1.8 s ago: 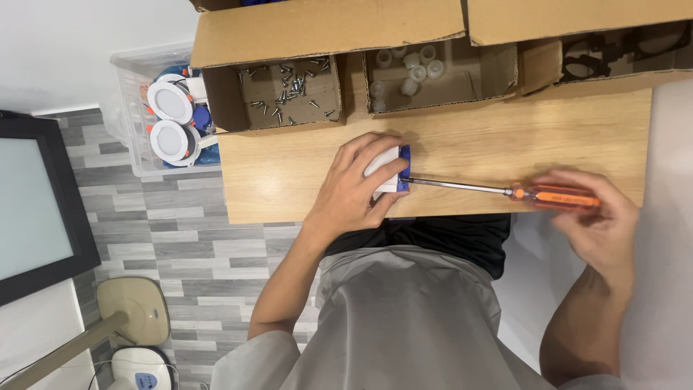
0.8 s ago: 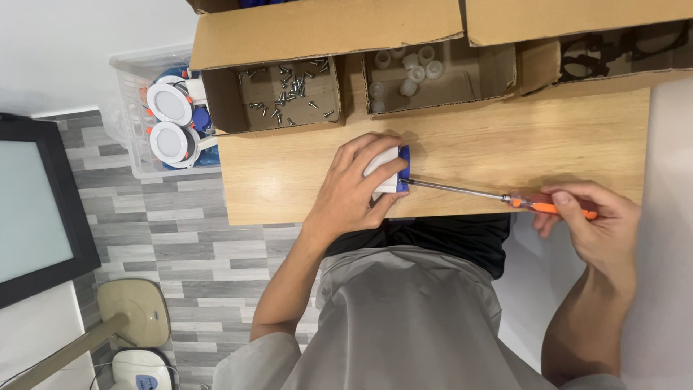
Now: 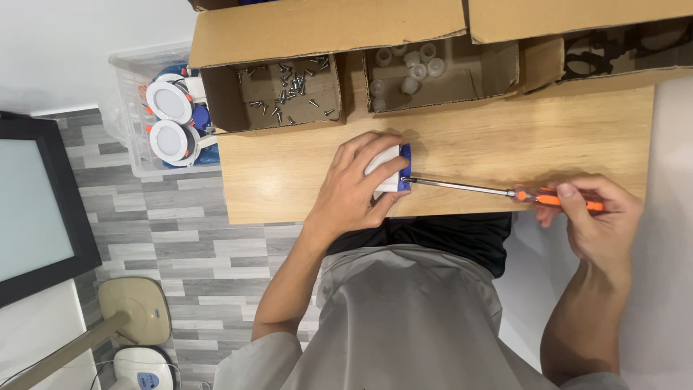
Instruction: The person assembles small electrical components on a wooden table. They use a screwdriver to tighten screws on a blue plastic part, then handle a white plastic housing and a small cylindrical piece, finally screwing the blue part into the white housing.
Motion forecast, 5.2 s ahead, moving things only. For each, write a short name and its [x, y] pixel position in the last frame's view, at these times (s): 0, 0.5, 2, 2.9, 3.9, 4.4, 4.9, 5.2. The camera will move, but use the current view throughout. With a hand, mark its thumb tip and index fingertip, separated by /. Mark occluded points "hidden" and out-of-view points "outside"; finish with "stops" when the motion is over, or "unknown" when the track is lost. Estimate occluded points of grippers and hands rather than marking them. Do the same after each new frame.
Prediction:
orange-handled screwdriver: [519, 194] [518, 194] [520, 197] [523, 192] [528, 197] [545, 191] [558, 188] [566, 183]
left hand: [409, 187]/[405, 165] [408, 187]/[406, 164] [403, 184]/[405, 164] [399, 178]/[403, 161] [408, 177]/[403, 162] [402, 182]/[399, 175] [301, 111]/[288, 101] [412, 185]/[397, 152]
right hand: [562, 185]/[558, 193] [568, 192]/[550, 175] [552, 198]/[555, 188] [550, 208]/[569, 191] [554, 213]/[566, 202] [576, 208]/[591, 196] [599, 204]/[611, 191] [622, 204]/[625, 182]

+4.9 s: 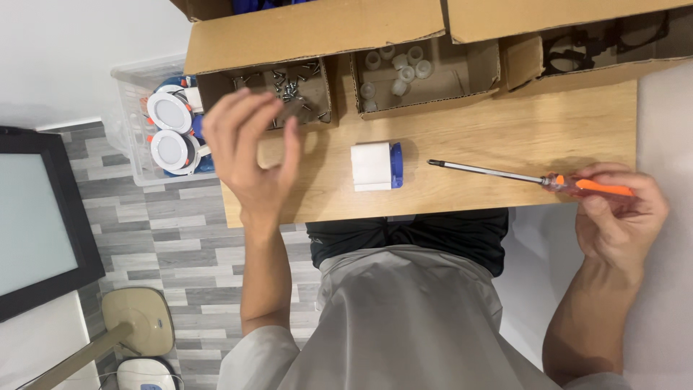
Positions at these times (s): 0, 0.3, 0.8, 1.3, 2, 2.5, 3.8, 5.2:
orange-handled screwdriver: [549, 182] [556, 176] [542, 179] [526, 180] [515, 188] [510, 189] [509, 193] [509, 195]
left hand: [291, 113]/[278, 103] [402, 181]/[385, 150] [413, 189]/[391, 148] [405, 177]/[387, 163] [400, 180]/[393, 168] [399, 180]/[399, 169] stops
right hand: [590, 196]/[600, 183] [611, 195]/[614, 174] [607, 186]/[602, 171] [589, 188]/[589, 175] [575, 191]/[566, 179] [557, 198]/[555, 180] [556, 179]/[543, 184] [554, 176]/[539, 182]

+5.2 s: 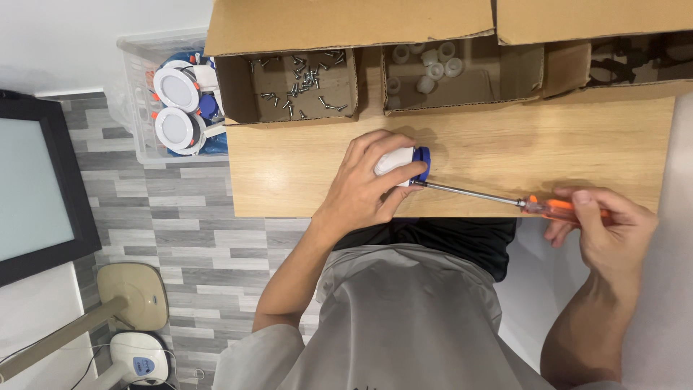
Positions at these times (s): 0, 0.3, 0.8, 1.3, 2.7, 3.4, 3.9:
orange-handled screwdriver: [527, 205] [531, 199] [531, 203] [534, 199] [535, 201] [536, 199] [546, 202]
right hand: [578, 189]/[560, 194] [573, 207]/[576, 194] [579, 193]/[566, 190] [561, 216]/[582, 192] [594, 209]/[573, 185] [564, 220]/[581, 204] [573, 223]/[593, 215]

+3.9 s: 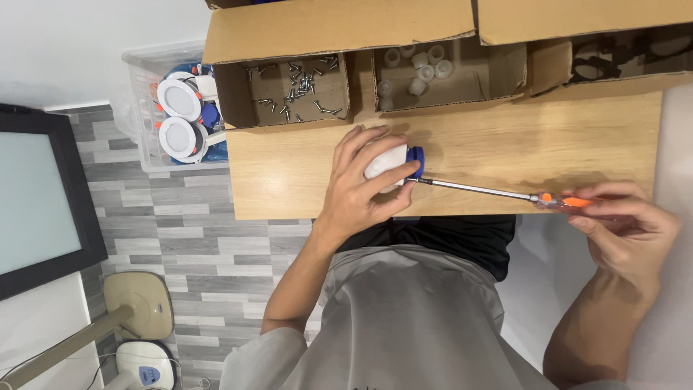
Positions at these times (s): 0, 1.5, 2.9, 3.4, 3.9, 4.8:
left hand: [412, 175]/[417, 165] [410, 187]/[395, 140] [414, 186]/[414, 172] [414, 184]/[418, 170] stops
right hand: [568, 218]/[587, 210] [613, 215]/[612, 196] [607, 200]/[598, 186] [601, 192]/[581, 190] [576, 206]/[582, 184] [569, 203]/[588, 192]

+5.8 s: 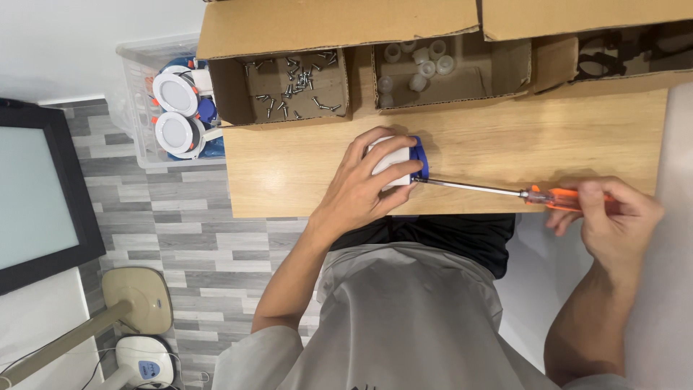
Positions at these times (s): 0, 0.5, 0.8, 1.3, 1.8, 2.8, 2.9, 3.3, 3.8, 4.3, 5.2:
orange-handled screwdriver: [530, 195] [535, 191] [531, 196] [535, 190] [533, 193] [537, 193] [533, 192] [531, 194] [536, 196] [535, 203] [549, 183]
white socket housing with blue cap: [397, 160] [399, 161] [399, 161] [399, 161] [398, 159] [401, 161] [400, 162] [399, 165] [401, 167] [399, 175] [401, 187]
left hand: [417, 180]/[419, 167] [416, 180]/[419, 168] [414, 179]/[418, 167] [414, 176]/[418, 167] [411, 180]/[417, 169] [410, 178]/[417, 172] [410, 178]/[417, 172] [414, 181]/[417, 176] [414, 185]/[419, 178] [418, 187]/[419, 181] [356, 158]/[348, 155]
right hand: [583, 180]/[565, 189] [566, 208]/[587, 195] [573, 185]/[571, 179] [561, 207]/[582, 192] [572, 199]/[584, 190] [567, 211]/[589, 190] [597, 205]/[578, 175] [568, 207]/[586, 195] [565, 218]/[585, 190] [573, 218]/[578, 215] [590, 202]/[599, 197]

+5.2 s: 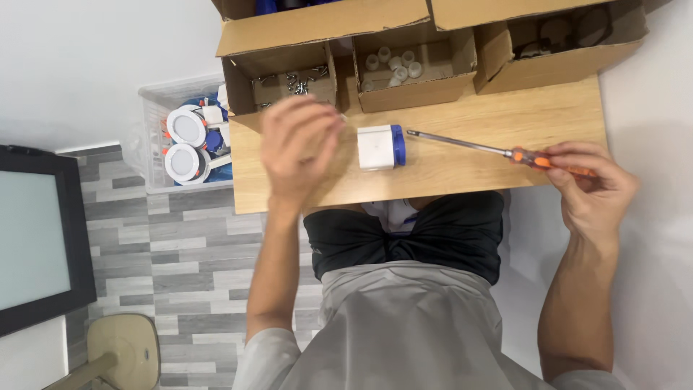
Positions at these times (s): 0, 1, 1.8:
orange-handled screwdriver: [512, 155] [476, 116] [475, 118]
white socket housing with blue cap: [381, 147] [400, 144] [401, 152]
left hand: [342, 125]/[334, 118] [423, 177]/[408, 121] [419, 179]/[418, 135]
right hand: [549, 166]/[556, 161] [502, 124]/[506, 111] [495, 134]/[502, 113]

